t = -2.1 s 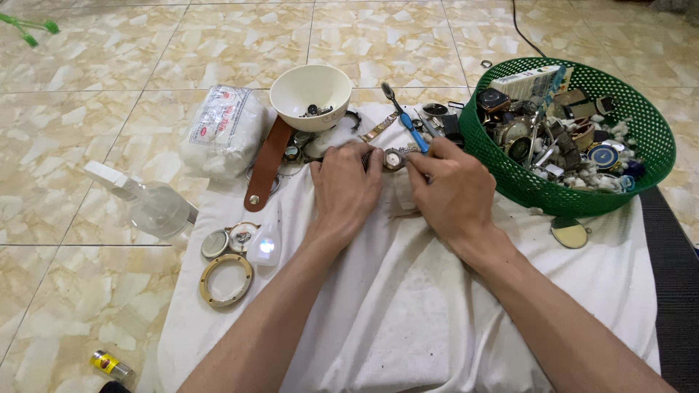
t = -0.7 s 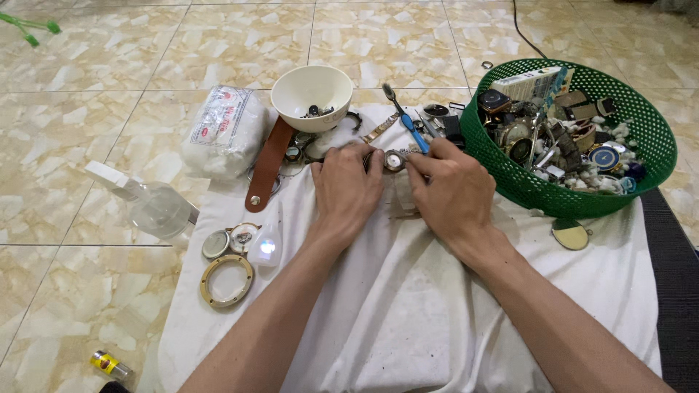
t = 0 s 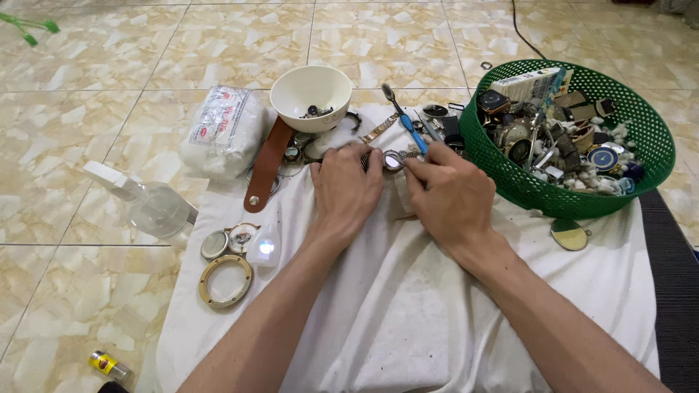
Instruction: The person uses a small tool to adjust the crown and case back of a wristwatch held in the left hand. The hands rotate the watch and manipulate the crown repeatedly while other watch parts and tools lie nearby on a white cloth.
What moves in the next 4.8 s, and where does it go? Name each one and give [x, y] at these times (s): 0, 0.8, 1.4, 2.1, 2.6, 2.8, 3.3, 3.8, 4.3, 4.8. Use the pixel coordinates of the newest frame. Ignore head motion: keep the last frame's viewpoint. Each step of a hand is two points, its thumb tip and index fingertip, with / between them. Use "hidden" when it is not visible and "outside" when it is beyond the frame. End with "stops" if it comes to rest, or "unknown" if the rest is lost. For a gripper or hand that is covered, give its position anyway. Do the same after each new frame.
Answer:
left hand: [379, 150]/[377, 154] [377, 150]/[378, 155] [399, 171]/[386, 165] [395, 166]/[378, 170] stops

